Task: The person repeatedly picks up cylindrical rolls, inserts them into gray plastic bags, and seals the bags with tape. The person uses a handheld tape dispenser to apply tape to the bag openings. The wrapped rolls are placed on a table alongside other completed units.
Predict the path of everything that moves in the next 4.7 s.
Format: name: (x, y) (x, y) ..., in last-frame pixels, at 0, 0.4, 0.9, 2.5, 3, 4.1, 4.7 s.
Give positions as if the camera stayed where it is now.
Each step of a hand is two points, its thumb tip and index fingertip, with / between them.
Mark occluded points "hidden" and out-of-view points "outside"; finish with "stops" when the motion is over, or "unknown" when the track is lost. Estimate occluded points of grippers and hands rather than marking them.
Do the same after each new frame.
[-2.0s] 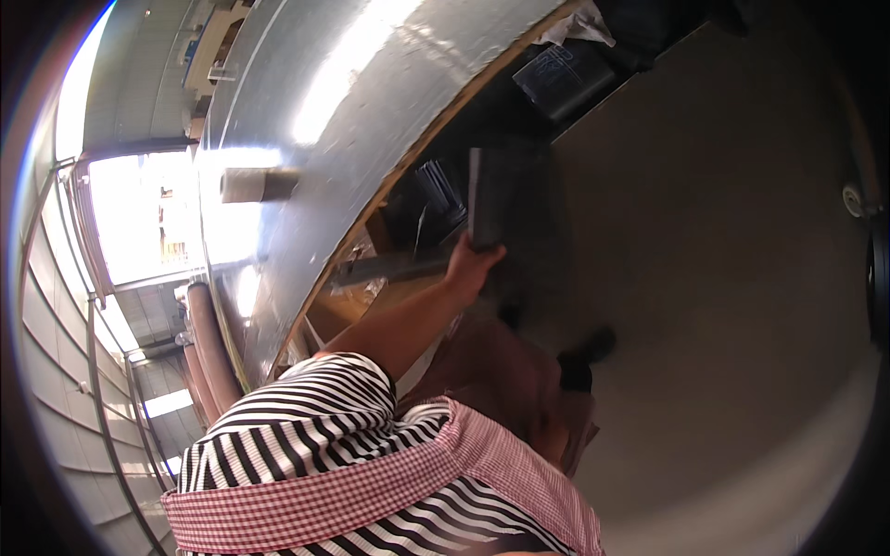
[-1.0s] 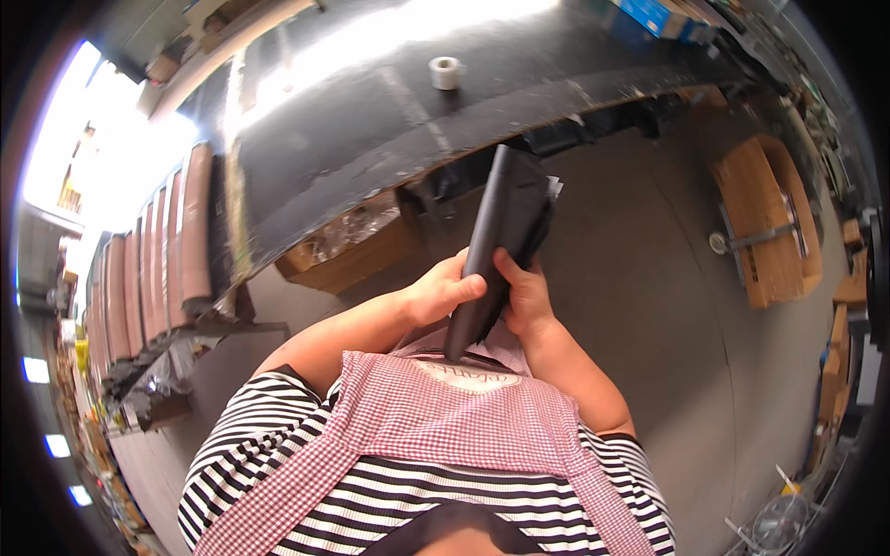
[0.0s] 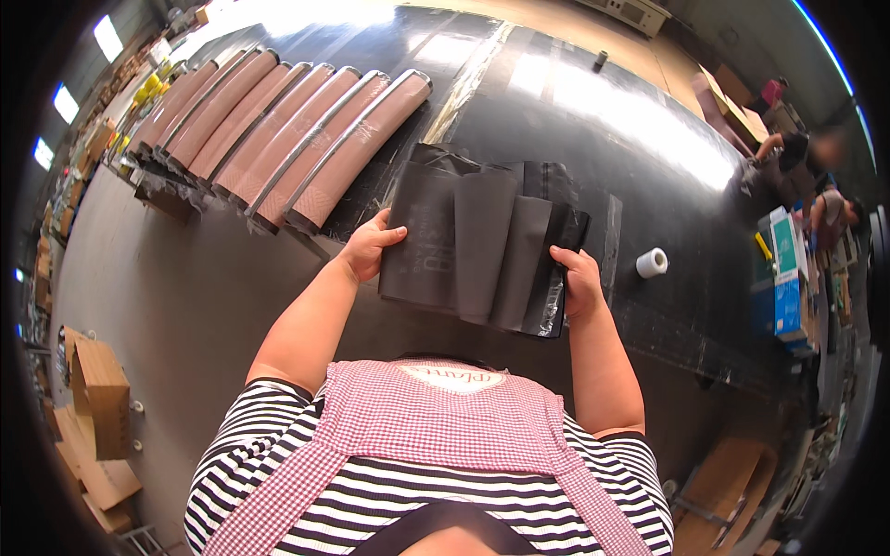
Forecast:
stack of gray plastic bags: (480, 243) (513, 221) (537, 191) (497, 169) (454, 132) (491, 178) (495, 174)
left hand: (406, 230)/(412, 211) (466, 214)/(464, 219) (469, 88)/(477, 71) (497, 224)/(497, 216) outside (504, 119)/(510, 118) (477, 121)/(475, 99)
right hand: (555, 248)/(541, 239) (549, 212)/(539, 201) (617, 274)/(604, 253) (533, 312)/(563, 304) (503, 280)/(517, 252) (521, 296)/(523, 291) (541, 291)/(550, 292)

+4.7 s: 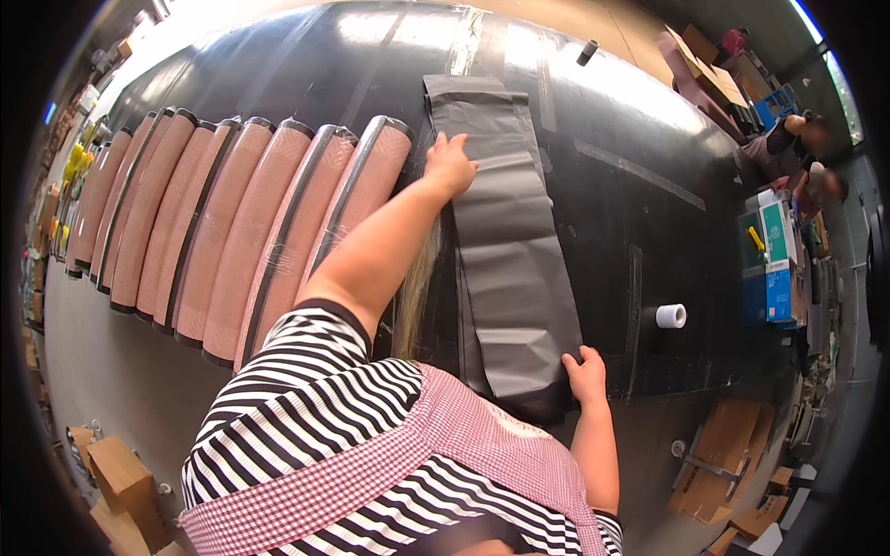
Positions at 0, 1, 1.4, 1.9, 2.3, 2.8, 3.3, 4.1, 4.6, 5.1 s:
stack of gray plastic bags: (506, 243) (393, 246) stops
pink rolled mat: (359, 202) (344, 257) (482, 347) (508, 375) (536, 312) (528, 320) (481, 301) stops
left hand: (469, 166)/(461, 134) (361, 275)/(348, 197) (482, 346)/(454, 259) (511, 373)/(487, 306) (377, 463)/(372, 429) (272, 466)/(264, 438) (181, 428)/(177, 404) (102, 355)/(102, 347) (75, 258)/(76, 247) (78, 194)/(79, 191)
right hand: (566, 358)/(574, 355) (510, 362)/(525, 339) (479, 372)/(489, 331) (522, 413)/(518, 349) (601, 364)/(579, 316) (531, 341)/(559, 304) (197, 254)/(188, 218) (80, 247)/(77, 234) (90, 229)/(93, 227) (80, 244)/(84, 238)

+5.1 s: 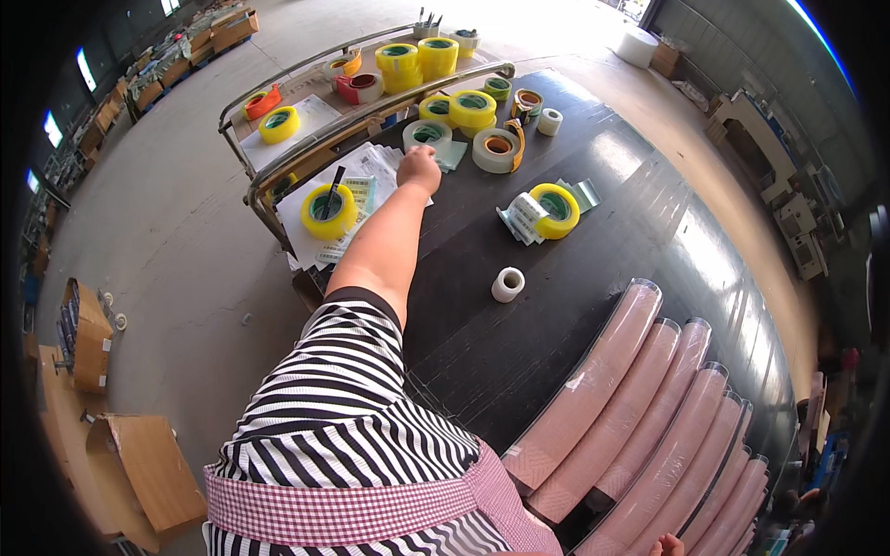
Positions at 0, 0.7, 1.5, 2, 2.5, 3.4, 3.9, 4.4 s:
orange tape dispenser with clear tape: (498, 149) (498, 149) (503, 145) (557, 199) outside hidden outside outside
left hand: (434, 159)/(434, 154) (419, 142)/(411, 141) (513, 164)/(501, 150) (553, 243)/(551, 215) outside unknown
right hand: (661, 538)/(668, 531) (472, 160)/(473, 169) (474, 221)/(472, 205) (588, 404)/(608, 372) outside unknown

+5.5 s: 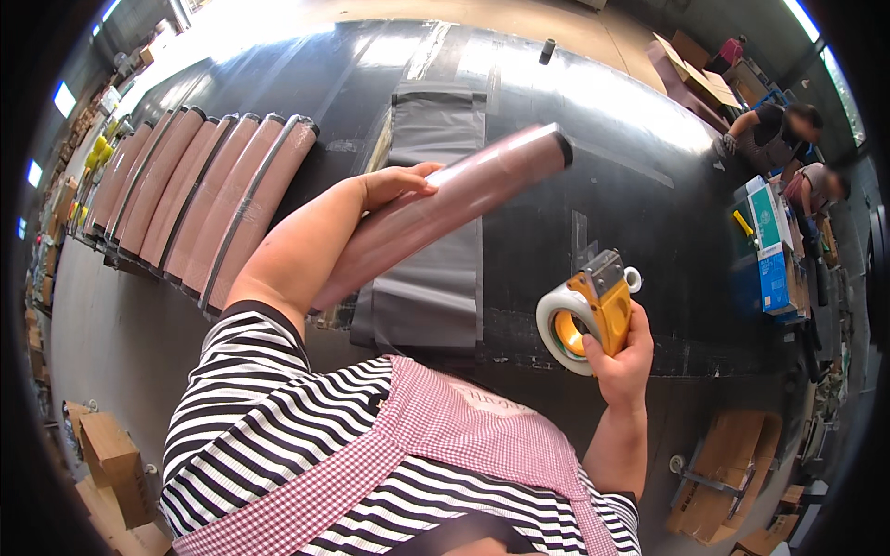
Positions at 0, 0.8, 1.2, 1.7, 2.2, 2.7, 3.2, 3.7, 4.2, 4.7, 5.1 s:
pink rolled mat: (438, 208) (468, 267) (468, 267) (453, 282) (458, 286) (457, 273) (462, 266) (463, 264) (416, 296) stops
orange tape dispenser with clear tape: (584, 317) (530, 317) (529, 337) (516, 322) (521, 334) (559, 359) (554, 387) (552, 378) (489, 376) (447, 317) (438, 322)
left hand: (432, 201)/(450, 183) (517, 269)/(516, 283) (479, 219)/(478, 226) (471, 236)/(467, 232) (483, 311)/(499, 239) (485, 281)/(488, 222) (499, 284)/(507, 224) (505, 273)/(509, 214) (479, 329)/(484, 340) (464, 261)/(466, 268) (455, 253)/(455, 258)
right hand: (586, 340)/(608, 301) (532, 348)/(558, 304) (529, 371)/(543, 319) (518, 354)/(526, 305) (518, 344)/(527, 306) (548, 349)/(548, 328) (563, 392)/(569, 350) (567, 400)/(588, 344) (497, 406)/(508, 363) (456, 341)/(480, 296) (445, 356)/(470, 308)

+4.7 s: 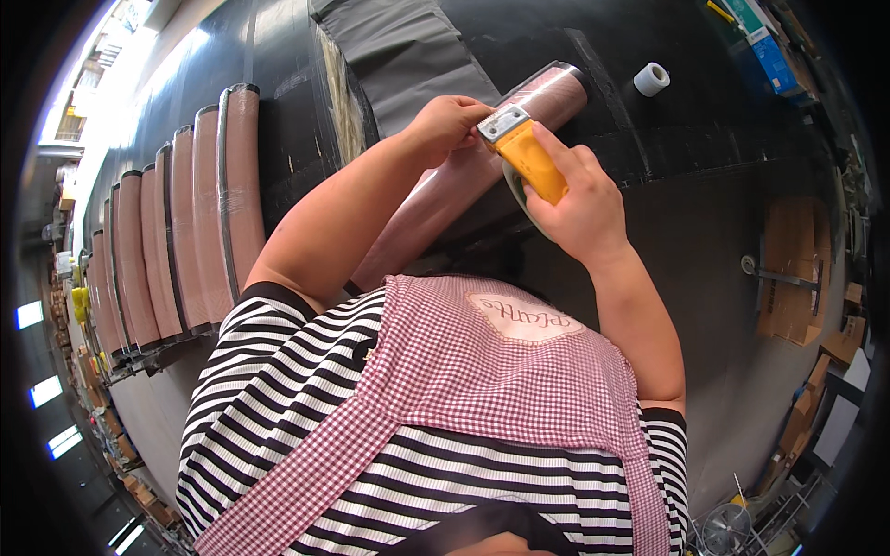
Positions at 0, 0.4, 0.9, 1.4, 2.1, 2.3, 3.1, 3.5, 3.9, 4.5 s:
pink rolled mat: (466, 174) (466, 174) (466, 174) (469, 156) (468, 146) (477, 141) (450, 127) (506, 41) (567, 138) (604, 233)
orange tape dispenser with clear tape: (526, 160) (521, 171) (530, 229) (519, 220) (584, 259) (600, 241) (678, 123) stops
left hand: (493, 111)/(498, 119) (479, 108)/(481, 113) (452, 112)/(451, 119) (445, 128)/(440, 126) (489, 169)/(473, 112) (491, 161)/(467, 109) (468, 155)/(433, 88) (525, 21)/(461, 7) (484, 231)/(482, 179) (450, 203)/(453, 181)
right hand: (535, 192)/(540, 129) (532, 213)/(537, 145) (540, 264)/(541, 205) (532, 254)/(531, 196) (566, 245)/(562, 219) (608, 223)/(593, 187) (691, 121)/(689, 128) (548, 130)/(532, 83) (626, 208)/(588, 186) (621, 349)/(608, 285)

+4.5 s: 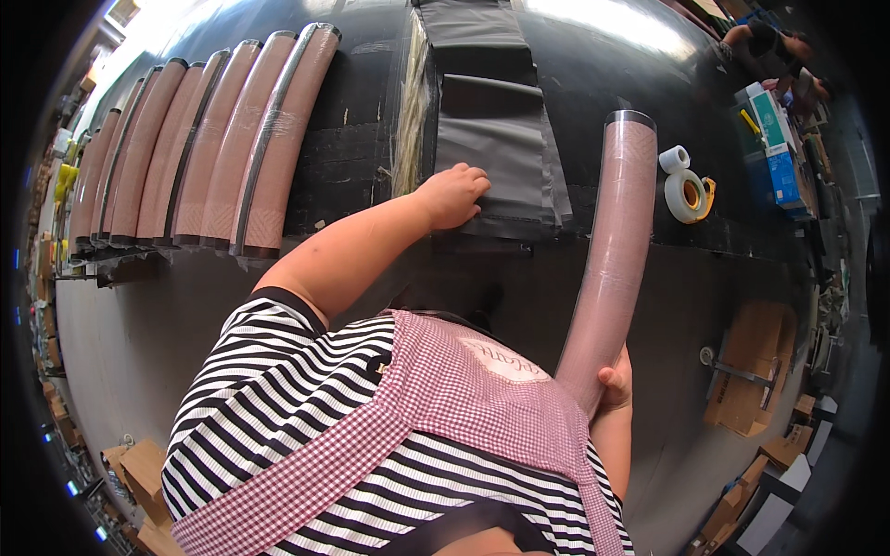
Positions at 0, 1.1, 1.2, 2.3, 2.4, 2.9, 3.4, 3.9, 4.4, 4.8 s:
single gray plastic bag: (489, 125) (485, 112) (485, 110) (477, 54) (471, 55) (467, 55) (461, 55) (482, 148) (480, 95) (475, 120)
pink rolled mat: (615, 264) (535, 271) (529, 270) (486, 199) (486, 199) (486, 199) (486, 199) hidden hidden hidden
left hand: (475, 207)/(484, 190) (465, 182)/(467, 178) (467, 177)/(468, 174) (455, 90)/(452, 87) (450, 91)/(446, 89) (450, 93)/(453, 88) (441, 100)/(445, 97) (461, 333)/(459, 325) (448, 207)/(454, 202) (450, 260)/(433, 241)
right hand: (605, 371)/(597, 318) (548, 408)/(562, 340) (546, 408)/(562, 339) (529, 107)/(541, 94) (523, 102)/(529, 94) (521, 107)/(524, 108) (512, 99)/(515, 97) (526, 330)/(527, 331) (521, 252)/(513, 250) (517, 258)/(515, 267)

